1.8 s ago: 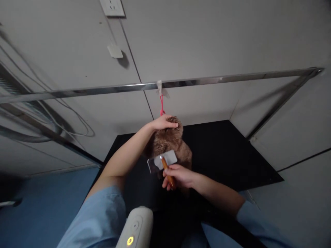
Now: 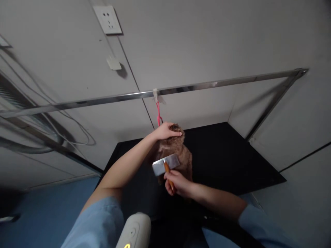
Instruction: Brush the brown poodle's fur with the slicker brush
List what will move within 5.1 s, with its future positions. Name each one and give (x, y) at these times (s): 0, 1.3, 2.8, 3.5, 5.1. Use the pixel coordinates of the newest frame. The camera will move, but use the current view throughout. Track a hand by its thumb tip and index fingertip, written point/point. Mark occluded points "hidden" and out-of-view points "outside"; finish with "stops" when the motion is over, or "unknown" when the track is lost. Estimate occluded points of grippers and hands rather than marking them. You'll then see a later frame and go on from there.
slicker brush with orange wooden handle: (167, 167) (168, 164) (171, 175) (166, 177) (179, 174)
right hand: (162, 168)/(164, 174) (166, 165)/(166, 171) (167, 172)/(168, 179) (165, 172)/(166, 176) (178, 174)/(181, 175)

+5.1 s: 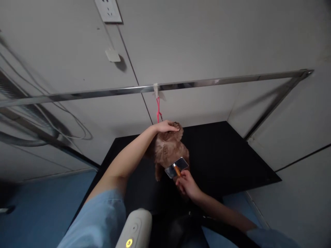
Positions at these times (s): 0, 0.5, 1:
slicker brush with orange wooden handle: (178, 172) (165, 149) (210, 125)
brown poodle: (169, 149) (172, 159) (181, 157)
left hand: (179, 131)/(177, 132) (181, 131)/(180, 136) (188, 142)/(195, 136)
right hand: (176, 172)/(179, 173) (171, 155)/(170, 155) (212, 127)/(213, 128)

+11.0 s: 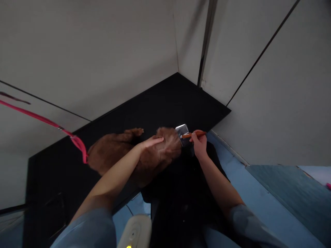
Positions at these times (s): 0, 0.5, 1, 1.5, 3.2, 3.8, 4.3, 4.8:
slicker brush with orange wooden handle: hidden (174, 152) (195, 139) (171, 158) (180, 146) (174, 149) (190, 139) (170, 149)
brown poodle: (136, 155) (130, 156) (132, 155) hidden (128, 156) (126, 157) (131, 156) (128, 157)
left hand: (164, 139)/(165, 140) (167, 142)/(166, 145) (168, 144)/(167, 147) unknown

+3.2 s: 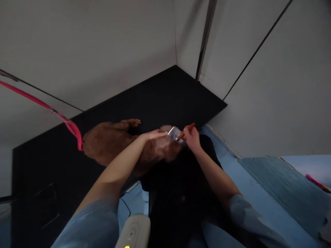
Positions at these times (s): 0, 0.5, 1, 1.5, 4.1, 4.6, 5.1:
slicker brush with orange wooden handle: (179, 136) (172, 139) (188, 129) (168, 138) (186, 142) (186, 142) (166, 136)
left hand: (169, 133)/(168, 137) (157, 129)/(158, 132) (163, 149)/(161, 138) (163, 148)/(159, 146) (166, 130)/(167, 139) unknown
right hand: (183, 132)/(184, 132) (186, 130)/(186, 131) (188, 129)/(189, 130) (175, 135)/(176, 134) (191, 139)/(191, 141) (187, 145)/(188, 146) (171, 145)/(170, 144)

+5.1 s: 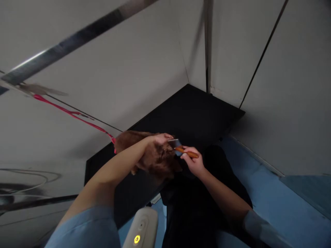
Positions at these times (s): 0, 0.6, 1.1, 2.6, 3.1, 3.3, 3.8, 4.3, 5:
slicker brush with orange wooden handle: (179, 149) (162, 158) (144, 145) (139, 150) (135, 130) (129, 138) (132, 147) (130, 136) (130, 152)
brown poodle: hidden (137, 146) (122, 150) (121, 139) (116, 142) (111, 148) (113, 144) (119, 149) (116, 140)
right hand: (183, 157)/(182, 156) (163, 160)/(161, 167) (144, 152)/(147, 148) (133, 151)/(138, 153) (130, 145)/(136, 147) (126, 146)/(132, 148) (123, 148)/(131, 150) (125, 149)/(131, 150) (123, 151)/(129, 153)

